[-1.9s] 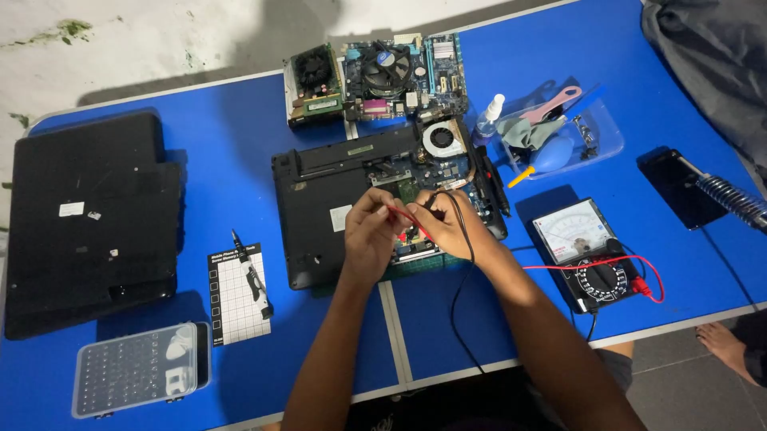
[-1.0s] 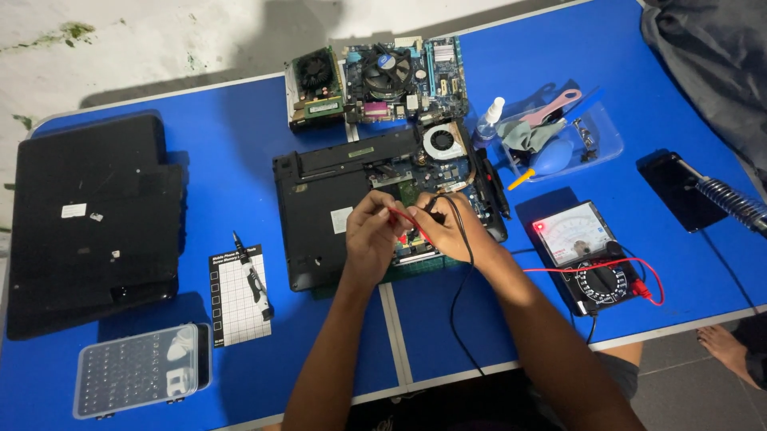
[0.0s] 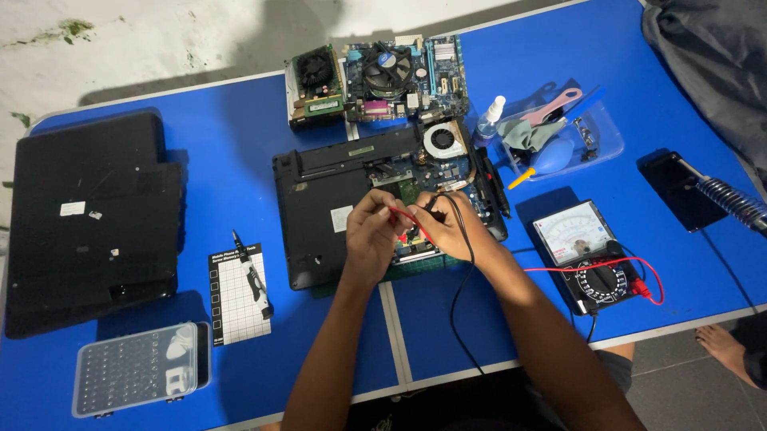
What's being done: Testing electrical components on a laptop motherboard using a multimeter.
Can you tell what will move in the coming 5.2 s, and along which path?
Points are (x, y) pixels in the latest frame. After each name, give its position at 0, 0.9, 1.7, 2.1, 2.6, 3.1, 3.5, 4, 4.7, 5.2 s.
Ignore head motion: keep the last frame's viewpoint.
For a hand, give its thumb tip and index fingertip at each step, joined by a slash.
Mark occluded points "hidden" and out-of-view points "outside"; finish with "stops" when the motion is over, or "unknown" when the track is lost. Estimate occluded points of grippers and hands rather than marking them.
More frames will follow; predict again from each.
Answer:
left hand: (388, 210)/(394, 207) (388, 210)/(394, 206) (390, 208)/(397, 206) (390, 209)/(401, 202) (399, 210)/(415, 209) (397, 212)/(414, 222) (395, 215)/(408, 221) (393, 216)/(404, 222) (386, 216)/(395, 221) (387, 216)/(396, 222)

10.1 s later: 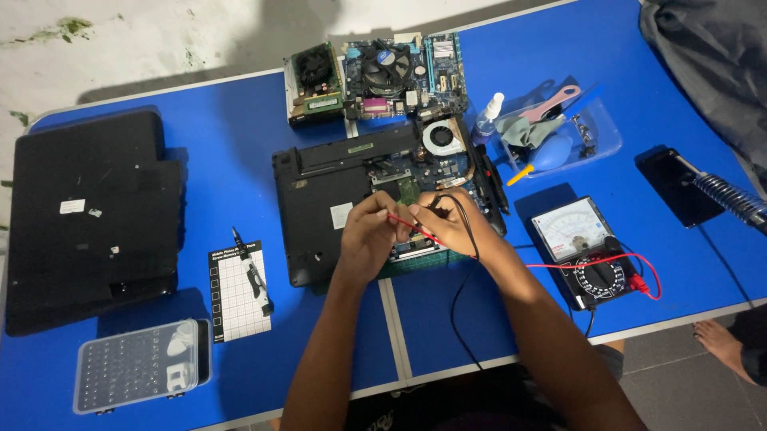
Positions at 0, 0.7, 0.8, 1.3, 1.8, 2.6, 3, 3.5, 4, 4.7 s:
red multimeter probe: (391, 218) (391, 218) (391, 218) (391, 218) (392, 218) (389, 217) (371, 201) (380, 205) (380, 199) (376, 197)
black multimeter probe: (433, 205) (433, 205) (433, 204) (433, 204) (433, 204) (474, 166) (438, 182) (432, 186) (433, 187) (431, 196)
left hand: (387, 214)/(392, 222) (387, 212)/(394, 222) (387, 213)/(394, 222) (386, 213)/(391, 223) (386, 213)/(393, 222) (377, 200)/(389, 202) (356, 191)/(370, 196) (372, 189)/(381, 185) stops
right hand: (410, 204)/(428, 230) (411, 202)/(428, 231) (411, 202)/(428, 229) (412, 205)/(427, 232) (412, 204)/(430, 229) (462, 161)/(453, 157) (429, 185)/(423, 179) (425, 187)/(421, 184) (424, 186)/(420, 183) (422, 199)/(414, 199)

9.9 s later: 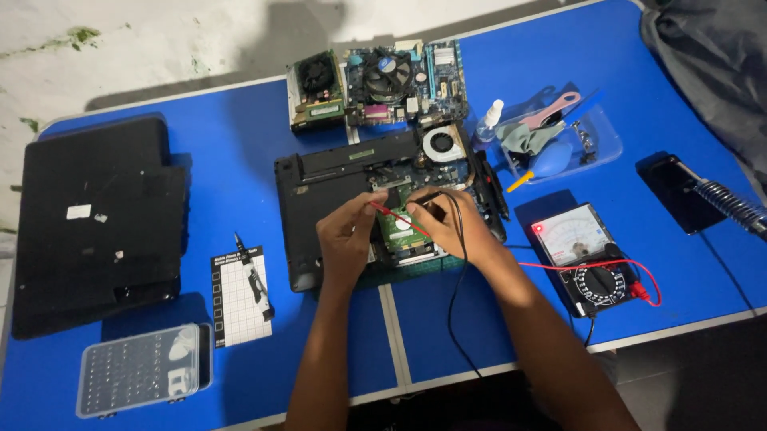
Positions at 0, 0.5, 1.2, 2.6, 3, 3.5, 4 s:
left hand: (372, 200)/(379, 190) (372, 202)/(380, 193) (371, 201)/(379, 193) (378, 209)/(391, 212) stops

